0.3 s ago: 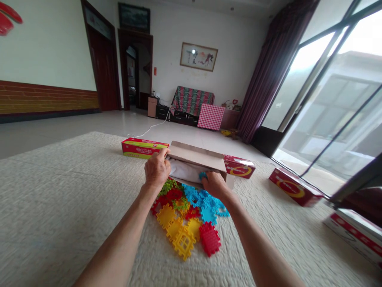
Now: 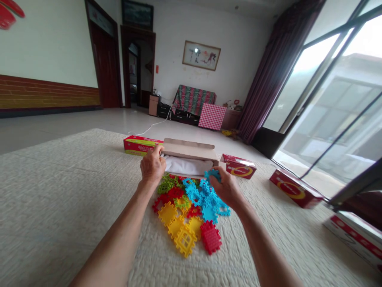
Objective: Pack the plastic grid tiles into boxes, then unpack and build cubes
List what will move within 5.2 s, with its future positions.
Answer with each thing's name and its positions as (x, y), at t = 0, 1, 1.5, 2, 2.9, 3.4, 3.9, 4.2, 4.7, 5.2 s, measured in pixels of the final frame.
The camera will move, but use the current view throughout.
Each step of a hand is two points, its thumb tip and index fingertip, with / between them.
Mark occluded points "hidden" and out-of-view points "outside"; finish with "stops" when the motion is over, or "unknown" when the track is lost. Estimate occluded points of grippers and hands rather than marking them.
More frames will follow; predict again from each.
blue cardboard box: (187, 162) (274, 210) (286, 233) (261, 223) (260, 226) (262, 226) (262, 229) stops
left hand: (159, 157)/(163, 148) (215, 191)/(217, 181) (239, 208)/(238, 197) (216, 189)/(214, 188) (219, 196)/(222, 184) (219, 197)/(221, 188) (221, 188)/(221, 183) (227, 200)/(226, 191) (227, 202)/(228, 198) (227, 208)/(231, 208)
right hand: (211, 176)/(209, 172) (322, 219)/(312, 222) (330, 243)/(322, 243) (308, 226)/(295, 214) (294, 232)/(287, 213) (303, 225)/(293, 214) (297, 227)/(287, 225) (296, 229)/(286, 224) (291, 230)/(284, 225) (293, 235)/(288, 231)

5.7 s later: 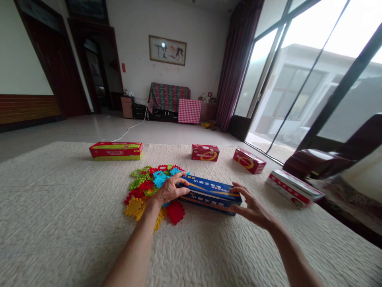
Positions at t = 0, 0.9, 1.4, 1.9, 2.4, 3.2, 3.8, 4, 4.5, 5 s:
blue cardboard box: (209, 195) (189, 156) (171, 154) (170, 153) (170, 149) stops
red and lime-green cardboard box: (116, 151) (116, 151) (116, 151) (116, 151) (116, 151) (116, 151) (117, 149) (118, 148) (168, 152) (222, 182)
left hand: (188, 190)/(189, 187) (170, 155)/(171, 152) (156, 153)/(160, 150) (155, 153)/(157, 149) (155, 149)/(158, 146) (98, 144)/(91, 142) (98, 147)/(97, 150) (96, 146)/(95, 150) (138, 145)/(139, 150) (193, 176)/(193, 176)
right hand: (231, 206)/(229, 192) (206, 162)/(203, 154) (185, 160)/(181, 150) (186, 161)/(186, 158) (184, 160)/(184, 153) (149, 153)/(146, 147) (134, 156)/(134, 146) (137, 155)/(136, 145) (191, 159)/(193, 152) (250, 194)/(253, 184)

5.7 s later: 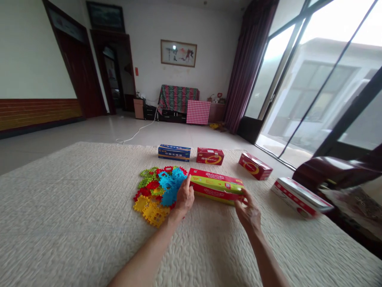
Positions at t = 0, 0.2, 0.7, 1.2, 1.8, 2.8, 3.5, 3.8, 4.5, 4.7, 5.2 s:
red and lime-green cardboard box: (215, 186) (207, 183) (210, 186) (230, 210) (206, 212) (218, 191) (202, 194) stops
left hand: (190, 186)/(192, 175) (183, 184)/(184, 172) (183, 184)/(185, 175) (198, 209)/(198, 199) (171, 209)/(176, 199) (190, 187)/(194, 180) (176, 186)/(177, 187) (172, 192)/(183, 178) (175, 195)/(184, 175) stops
right hand: (238, 199)/(241, 189) (229, 197)/(231, 186) (235, 195)/(235, 190) (265, 218)/(264, 215) (238, 227)/(237, 224) (245, 200)/(245, 194) (230, 200)/(230, 201) (229, 207)/(229, 188) (228, 209)/(232, 185) stops

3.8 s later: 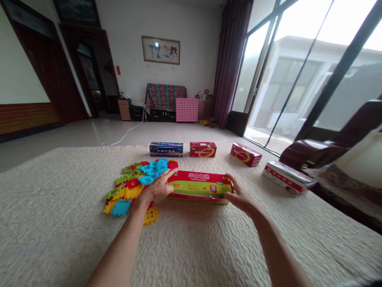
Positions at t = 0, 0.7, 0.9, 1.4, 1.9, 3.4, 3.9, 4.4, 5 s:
red and lime-green cardboard box: (199, 187) (201, 186) (201, 186) (201, 186) (203, 191) (199, 188) (199, 191) (199, 197) (198, 184)
left hand: (169, 187)/(178, 172) (172, 190)/(179, 168) (173, 191)/(179, 169) (171, 191)/(180, 169) (178, 185)/(179, 172) (169, 167)/(165, 180) (169, 171)/(168, 171) (171, 186)/(168, 191) (168, 176)/(172, 165)
right hand: (226, 193)/(225, 176) (225, 195)/(227, 173) (226, 195)/(228, 173) (228, 196)/(228, 173) (230, 183)/(230, 175) (225, 179)/(221, 183) (224, 179)/(225, 175) (228, 193)/(227, 181) (228, 186)/(227, 173)

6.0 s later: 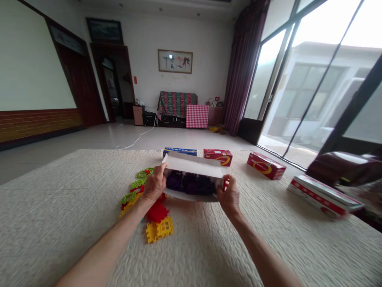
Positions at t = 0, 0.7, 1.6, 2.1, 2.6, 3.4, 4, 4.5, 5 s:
red and lime-green cardboard box: (192, 179) (173, 162) (168, 147) (177, 160) (223, 193) (241, 209) (245, 209) (244, 211) (242, 212)
bunch of purple plastic grid tiles: (191, 183) (169, 182) (167, 196) stops
left hand: (161, 175)/(167, 165) (144, 167)/(148, 159) (140, 150)/(142, 141) (149, 156)/(154, 145) (188, 186)/(191, 167) (207, 186)/(209, 186) (210, 184)/(211, 189) (208, 183)/(211, 187) (208, 188)/(207, 183)
right hand: (220, 185)/(222, 177) (196, 172)/(200, 168) (195, 157)/(198, 152) (202, 165)/(205, 156) (258, 197)/(254, 182) (275, 204)/(271, 203) (294, 198)/(283, 203) (283, 196)/(275, 200) (276, 202)/(272, 196)

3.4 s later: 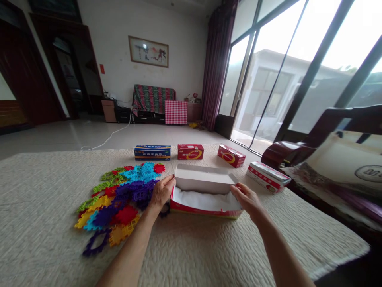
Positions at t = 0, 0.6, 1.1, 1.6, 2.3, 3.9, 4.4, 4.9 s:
right hand: (231, 187)/(230, 187) (245, 180)/(238, 186) (237, 180)/(232, 184) (231, 185)/(229, 181) (236, 187)/(233, 183) (230, 188)/(226, 184) (229, 193)/(226, 186) (230, 201)/(226, 188)

